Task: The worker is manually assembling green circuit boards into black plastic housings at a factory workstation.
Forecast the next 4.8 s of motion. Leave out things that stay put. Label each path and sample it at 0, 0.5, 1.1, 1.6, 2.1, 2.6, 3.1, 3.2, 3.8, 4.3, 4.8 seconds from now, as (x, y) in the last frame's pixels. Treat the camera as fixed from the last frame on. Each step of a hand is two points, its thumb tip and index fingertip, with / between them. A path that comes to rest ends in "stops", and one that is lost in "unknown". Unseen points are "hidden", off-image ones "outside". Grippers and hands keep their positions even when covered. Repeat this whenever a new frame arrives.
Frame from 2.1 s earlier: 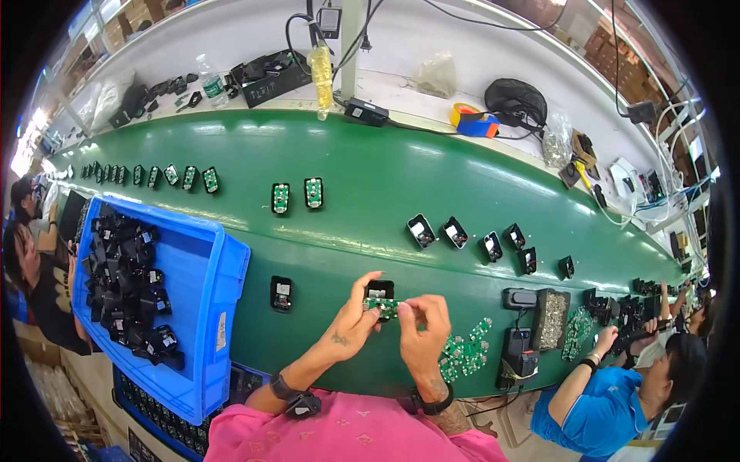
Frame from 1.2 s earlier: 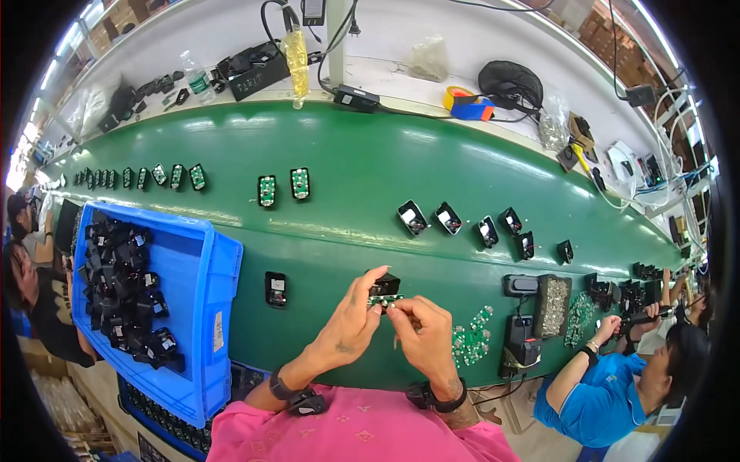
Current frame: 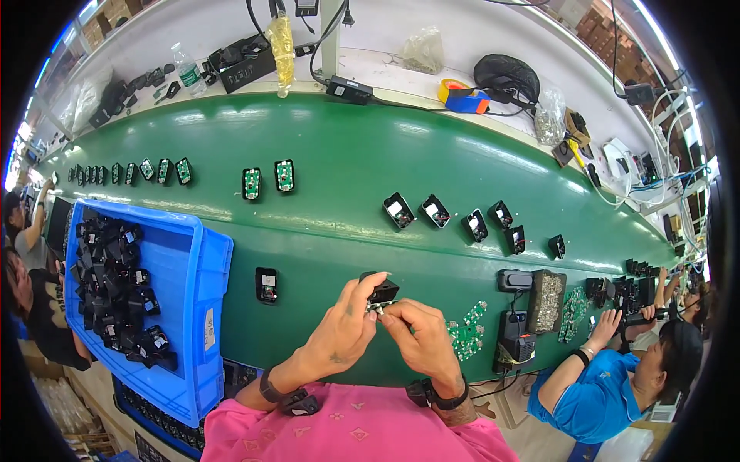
black plastic housing: (382, 290) (383, 291) (370, 283) (363, 288) (371, 280) (370, 286) (365, 287) (364, 287) (300, 175) stops
green circuit board: (379, 307) (382, 308) (371, 294) (368, 302) (372, 293) (371, 286) (365, 287) (364, 287) (300, 174) stops
black plastic housing: (399, 210) (399, 210) (399, 210) (399, 210) (399, 210) (399, 210) (399, 210) (399, 210) (399, 210) (395, 214) (427, 298)
green circuit board: hidden hidden hidden hidden hidden hidden hidden hidden hidden (432, 324) (433, 304)
left hand: (372, 313)/(379, 270) (373, 316)/(382, 274) (370, 305)/(371, 266) (367, 310)/(373, 280) (361, 290)/(361, 255) (361, 293)/(365, 266) (359, 286)/(368, 267) (358, 285)/(366, 267) (297, 174)/(288, 164) (387, 225)/(360, 187) (406, 322)/(389, 273)
right hand: (386, 316)/(387, 316) (387, 318)/(389, 319) (385, 293)/(386, 295) (374, 297)/(374, 308) (378, 301)/(377, 306) (375, 293)/(382, 300) (373, 287)/(374, 264) (370, 285)/(370, 265) (441, 319)/(447, 298) (441, 332)/(448, 316) (446, 298)/(440, 289)

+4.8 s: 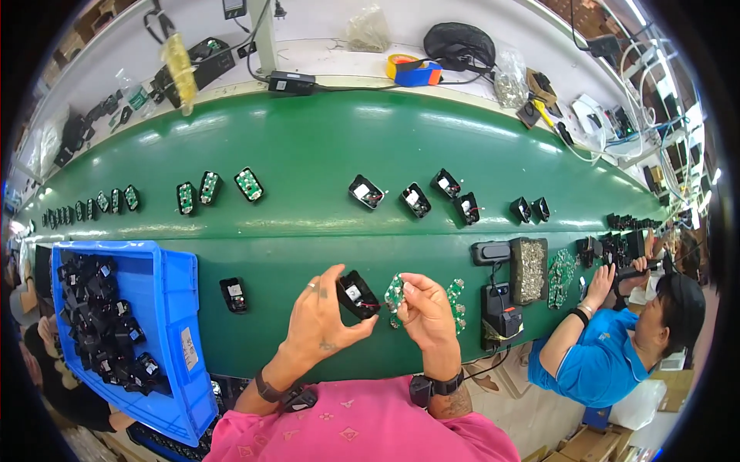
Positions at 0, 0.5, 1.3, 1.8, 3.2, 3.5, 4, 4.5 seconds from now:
black plastic housing: (357, 295) (346, 290) (350, 283) (342, 286) (345, 291) (347, 292) (357, 292) (363, 283)
green circuit board: (394, 293) (383, 298) (354, 291) (349, 294) (352, 300) (352, 305) (355, 310) (364, 289)
left hand: (367, 317)/(339, 268) (362, 310)/(333, 267) (354, 303)/(352, 263) (345, 308)/(346, 269) (354, 319)/(352, 273) (357, 319)/(353, 269) (356, 298)/(360, 264) (354, 297)/(354, 258)
right hand: (406, 286)/(399, 276) (398, 290)/(392, 282) (378, 288)/(383, 280) (363, 298)/(365, 295) (368, 291)/(369, 295) (372, 297)/(374, 301) (363, 291)/(370, 303) (371, 284)/(377, 294)

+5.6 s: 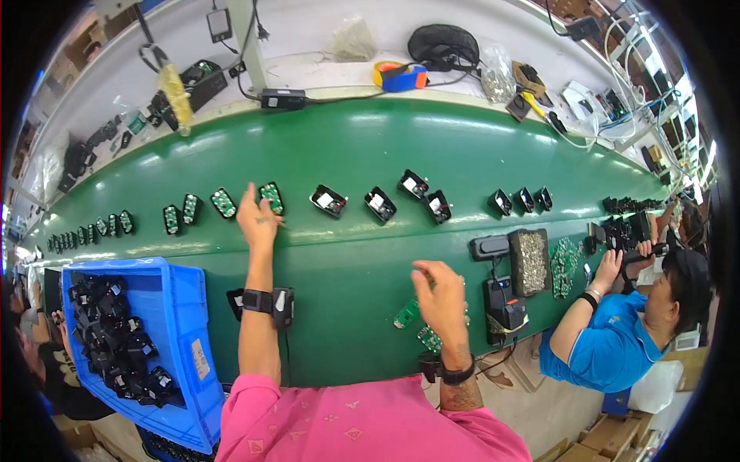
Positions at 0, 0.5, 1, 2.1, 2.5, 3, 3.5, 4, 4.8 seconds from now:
black plastic housing: (328, 201) (332, 204) (364, 289) (369, 290) (376, 294) (370, 290) (379, 290) (368, 282) (374, 289)
green circuit board: hidden (400, 309) (381, 298) (379, 304) (375, 306) (370, 295) (369, 299) (369, 292) (379, 303)
left hand: (262, 200)/(250, 185) (350, 211)/(315, 191) (369, 308)/(376, 289) (372, 315)/(386, 292) (384, 329)/(375, 281) (368, 308)/(367, 272) (376, 304)/(373, 269) (366, 303)/(366, 263) (372, 316)/(385, 276)
right hand: (411, 279)/(413, 265) (415, 313)/(412, 300) (394, 286)/(386, 290) (391, 290)/(386, 296) (387, 298)/(392, 292) (393, 293)/(394, 284) (380, 301)/(370, 296) (385, 299)/(385, 295) (390, 313)/(391, 314)

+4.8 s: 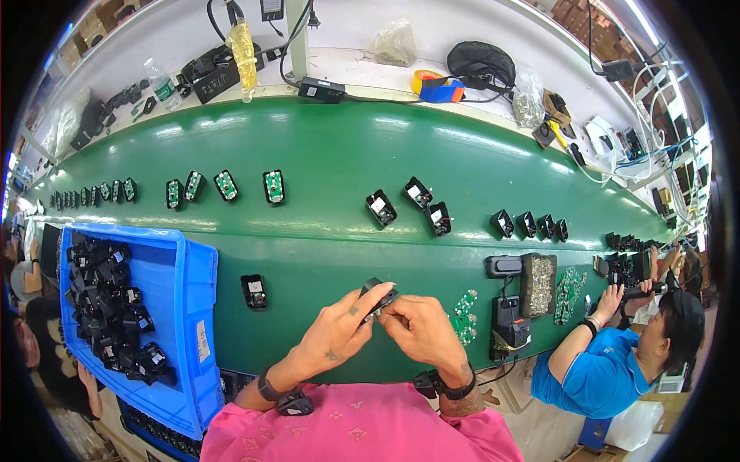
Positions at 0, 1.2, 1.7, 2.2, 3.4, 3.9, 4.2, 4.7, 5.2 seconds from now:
black plastic housing: (377, 293) (364, 277) (367, 282) (368, 285) (297, 186) stops
green circuit board: (379, 308) (368, 297) (368, 289) (368, 285) (297, 184) stops
black plastic housing: (380, 208) (380, 208) (380, 208) (380, 208) (368, 202) (411, 277) (411, 293) stops
green circuit board: hidden hidden hidden hidden hidden hidden hidden (448, 307) (414, 314)
left hand: (369, 319)/(388, 281) (368, 300)/(373, 271) (358, 297)/(362, 262) (361, 281)/(365, 264) (372, 222)/(344, 189) (395, 300)/(397, 248) (387, 317)/(390, 274) (390, 306)/(394, 307) (405, 319)/(403, 315)
right hand: (388, 319)/(388, 320) (375, 295)/(377, 303) (376, 288)/(381, 295) (374, 283)/(377, 261) (449, 322)/(457, 315) (425, 299)/(428, 298) (404, 311)/(405, 308) (444, 315)/(454, 308) (423, 313)/(418, 302)

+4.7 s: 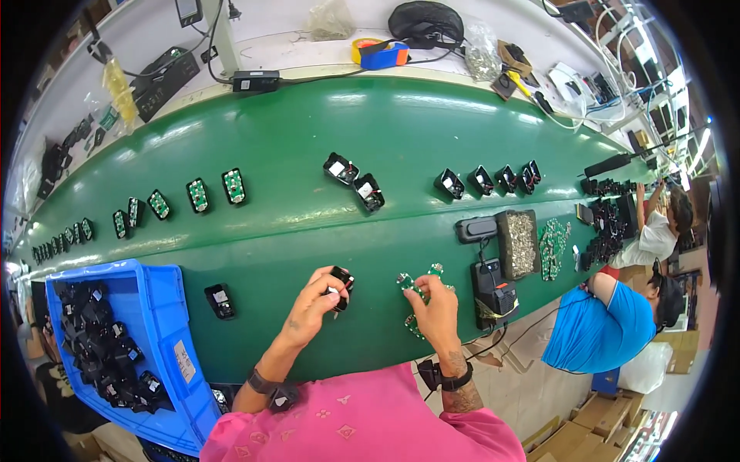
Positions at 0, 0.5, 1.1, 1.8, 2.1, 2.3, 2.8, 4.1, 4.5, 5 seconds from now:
black plastic housing: (339, 286) (340, 286) (339, 290) (328, 289) (326, 287) (320, 277) (313, 286) (325, 303) (312, 282) (289, 262)
green circuit board: (410, 285) (362, 304) (343, 303) (314, 304) (314, 300) (315, 290) (313, 303) (327, 314) (314, 296) (296, 265)
left hand: (337, 296)/(344, 295) (355, 308)/(353, 304) (357, 320)/(336, 265) (338, 303)/(338, 268) (339, 301)/(337, 266) (334, 293)/(329, 255) (328, 306)/(327, 261) (338, 312)/(332, 274) (324, 282)/(321, 254) (311, 280)/(311, 256)
right hand: (408, 294)/(417, 285) (374, 299)/(367, 288) (355, 302)/(362, 286) (339, 290)/(335, 289) (342, 292)/(337, 288) (341, 293)/(338, 288) (344, 303)/(346, 303) (340, 301)/(342, 297) (332, 289)/(340, 295) (327, 273)/(340, 279)

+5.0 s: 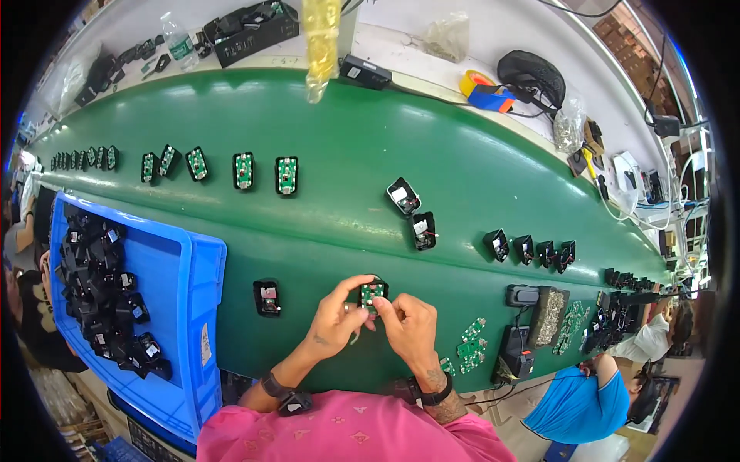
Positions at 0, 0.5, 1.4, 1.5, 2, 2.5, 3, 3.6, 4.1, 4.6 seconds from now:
black plastic housing: (372, 295) (374, 277) (369, 197) stops
green circuit board: (372, 296) (375, 279) (353, 196) (351, 188) stops
black plastic housing: (404, 195) (404, 195) (404, 195) (405, 199) (412, 275) (414, 309) (412, 307) (429, 313) (427, 312) (435, 310)
green circuit board: hidden hidden hidden hidden (471, 322) (447, 318) (423, 321) (417, 320) (413, 314) (425, 318)
black plastic housing: (423, 230) (423, 230) (422, 228) (441, 226) (430, 223) stops
left hand: (365, 304)/(371, 279) (369, 280)/(374, 264) (372, 197)/(349, 166) (401, 207)/(375, 168) (407, 289)/(405, 258) (417, 320)/(423, 317) (407, 330)/(415, 322) (423, 333)/(421, 294) (410, 320)/(421, 289) (411, 322)/(425, 284)
right hand: (382, 301)/(390, 309) (383, 283)/(389, 258) (409, 244)/(431, 238) (421, 241)/(441, 237) (463, 330)/(483, 313) (451, 323)/(454, 295) (428, 331)/(425, 317) (423, 328)/(436, 302) (424, 321)/(417, 312) (431, 329)/(431, 327)

